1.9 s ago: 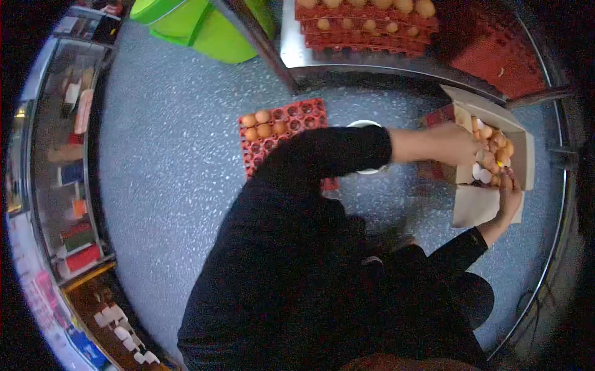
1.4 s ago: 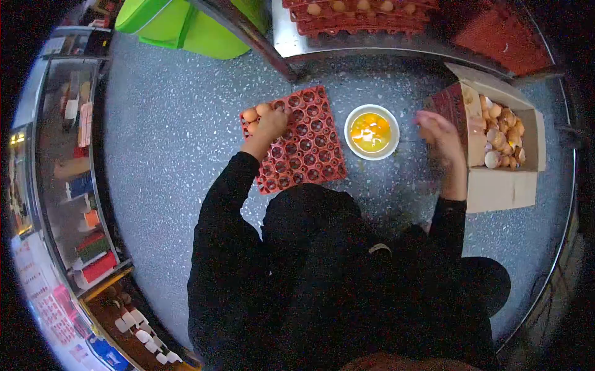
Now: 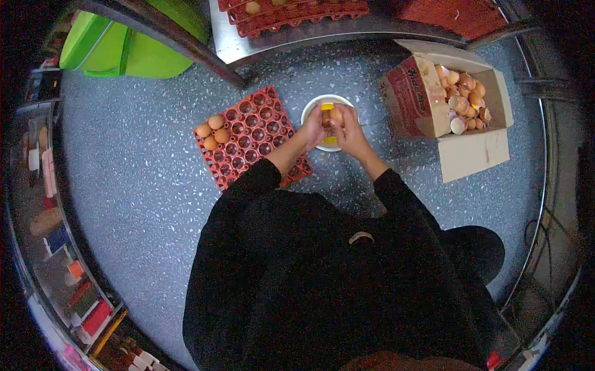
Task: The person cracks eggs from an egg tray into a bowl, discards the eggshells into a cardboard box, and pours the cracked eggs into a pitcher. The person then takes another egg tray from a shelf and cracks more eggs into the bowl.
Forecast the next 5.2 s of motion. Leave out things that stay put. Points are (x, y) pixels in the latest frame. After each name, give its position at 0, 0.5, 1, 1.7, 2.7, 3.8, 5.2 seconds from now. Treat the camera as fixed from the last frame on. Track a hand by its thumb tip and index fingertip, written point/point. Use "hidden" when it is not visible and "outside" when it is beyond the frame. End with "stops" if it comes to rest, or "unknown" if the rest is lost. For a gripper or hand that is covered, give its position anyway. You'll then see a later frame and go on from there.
brown egg: (216, 122) (216, 122) (216, 122) (216, 122) (216, 122) (216, 122) (325, 120)
brown egg: (337, 116) (344, 120) (346, 121) hidden hidden hidden (348, 112)
left hand: (318, 101)/(339, 109) (330, 117)/(332, 114) (329, 121)/(333, 115) (333, 125)/(332, 115) (325, 127)/(333, 113) (410, 90)/(409, 70) (320, 111)/(332, 112)
right hand: (336, 119)/(338, 107) (347, 106)/(339, 105) (335, 121)/(335, 116) (334, 125)/(337, 114) (340, 125)/(340, 112) (464, 86)/(470, 79) (342, 118)/(351, 101)

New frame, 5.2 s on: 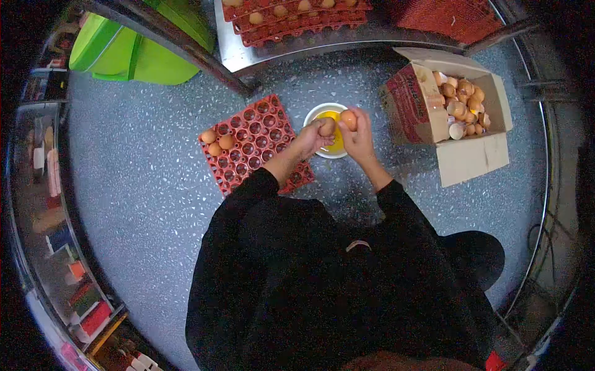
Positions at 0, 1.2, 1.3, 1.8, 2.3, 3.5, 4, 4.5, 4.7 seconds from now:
brown egg: (326, 127) (323, 124) (324, 123) (333, 122) (329, 124) (355, 111) hidden hidden hidden
brown egg: (348, 119) (338, 122) (339, 121) hidden hidden hidden hidden (330, 130) (332, 145)
left hand: (322, 119)/(333, 120) (331, 127)/(327, 120) (328, 126)/(328, 124) (330, 130)/(327, 123) (329, 129)/(326, 125) (345, 122)/(346, 103) (478, 108)/(472, 99) (329, 115)/(313, 107) (233, 136)/(229, 128)
right hand: (342, 125)/(350, 108) (338, 121)/(334, 117) (334, 126)/(333, 116) (335, 126)/(336, 115) (333, 130)/(334, 118) (354, 122)/(356, 104) (492, 98)/(494, 90) (332, 113)/(323, 114) (331, 131)/(327, 131)

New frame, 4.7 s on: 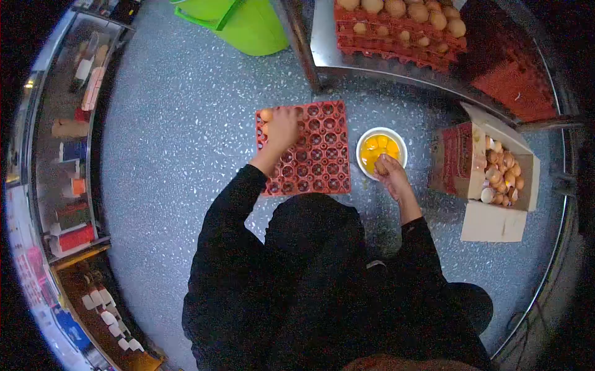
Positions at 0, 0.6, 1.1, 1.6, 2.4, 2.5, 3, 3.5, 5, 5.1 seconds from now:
brown egg: (283, 126) (328, 127) (380, 150) (379, 153) (383, 151) (383, 152) (385, 153) (448, 141) hidden hidden
brown egg: (381, 167) (393, 163) (400, 151) (396, 152) (397, 160) (396, 160) (397, 162) (456, 158) (417, 166) (417, 166)
left hand: (294, 123)/(293, 115) (332, 131)/(331, 116) (375, 133)/(391, 145) (377, 140)/(387, 147) (387, 159)/(386, 151) (387, 160)/(385, 152) (380, 159)/(388, 144) (438, 146)/(454, 133) (269, 120)/(266, 107) (270, 119)/(265, 106)
right hand: (385, 155)/(380, 153) (393, 153)/(393, 147) (395, 155)/(407, 142) (389, 154)/(397, 143) (389, 158)/(391, 154) (387, 159)/(391, 155) (390, 164)/(395, 152) (451, 155)/(458, 145) (411, 157)/(410, 155) (411, 157)/(409, 155)

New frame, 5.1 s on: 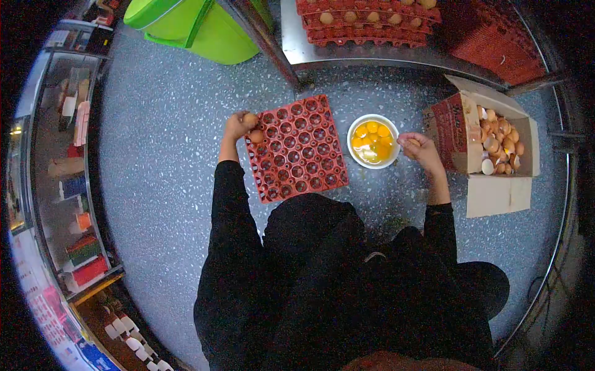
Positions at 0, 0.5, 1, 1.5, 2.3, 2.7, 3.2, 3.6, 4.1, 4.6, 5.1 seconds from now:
brown egg: (250, 121) (306, 118) (366, 134) (366, 139) (373, 135) (373, 135) (380, 139) (385, 136) hidden hidden hidden
brown egg: (256, 136) (256, 136) (256, 136) (256, 136) (256, 136) (256, 136) (256, 136) (256, 136) (256, 136) (258, 143) (264, 125)
brown egg: (410, 148) (396, 150) (391, 137) (381, 139) (389, 139) (387, 141) (393, 143) (394, 144) (427, 137) (466, 128) (404, 143)
left hand: (256, 125)/(249, 113) (298, 115)/(307, 111) (362, 128)/(371, 130) (368, 131)/(377, 131) (375, 141)/(378, 137) (373, 143)/(374, 137) (370, 146)/(378, 128) (370, 138)/(379, 126) (496, 142)/(505, 126) (262, 128)/(258, 124) (274, 123)/(257, 116)
right hand: (402, 140)/(400, 139) (389, 145)/(387, 142) (381, 139)/(396, 128) (373, 143)/(382, 129) (379, 143)/(381, 135) (377, 142)/(381, 135) (386, 149)/(387, 133) (390, 144)/(393, 135) (510, 144)/(520, 139) (456, 123)/(460, 109) (402, 136)/(399, 127)

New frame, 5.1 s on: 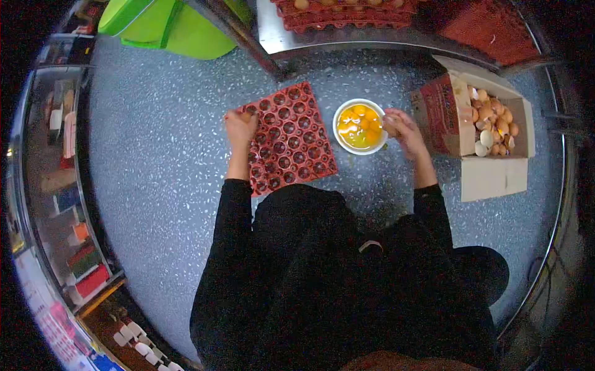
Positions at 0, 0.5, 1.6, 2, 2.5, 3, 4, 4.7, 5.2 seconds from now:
brown egg: (245, 119) (359, 128) (356, 124) (354, 124) (361, 122) (357, 121) (366, 117) (513, 129) hidden
brown egg: (391, 127) (372, 121) (374, 127) (369, 123) hidden hidden hidden hidden hidden
left hand: (256, 115)/(239, 110) (353, 110)/(370, 116) (365, 129)/(363, 117) (361, 127)/(360, 124) (360, 130)/(354, 122) (353, 131)/(352, 114) (357, 124)/(364, 107) (501, 135)/(498, 120) (361, 73)/(359, 69)
right hand: (389, 120)/(386, 111) (366, 128)/(374, 113) (380, 113)/(370, 118) (369, 121)/(364, 118) (361, 128)/(363, 116) (367, 131)/(366, 113) (381, 125)/(376, 108) (516, 134)/(520, 125) (387, 137)/(389, 132)

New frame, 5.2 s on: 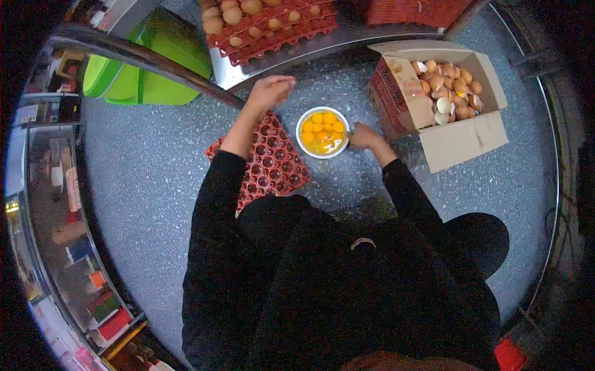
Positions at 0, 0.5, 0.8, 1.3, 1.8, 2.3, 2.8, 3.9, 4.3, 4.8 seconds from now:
white bowl: (323, 132) (324, 131) (325, 131) (321, 104) outside hidden hidden hidden hidden hidden
left hand: (294, 85)/(295, 82) (266, 102)/(271, 99) (258, 104)/(260, 102) (235, 119)/(239, 114) (126, 51)/(135, 43) unknown
right hand: (345, 134)/(348, 130) (343, 137)/(345, 133) (346, 134)/(346, 130) (354, 103)/(350, 99) unknown

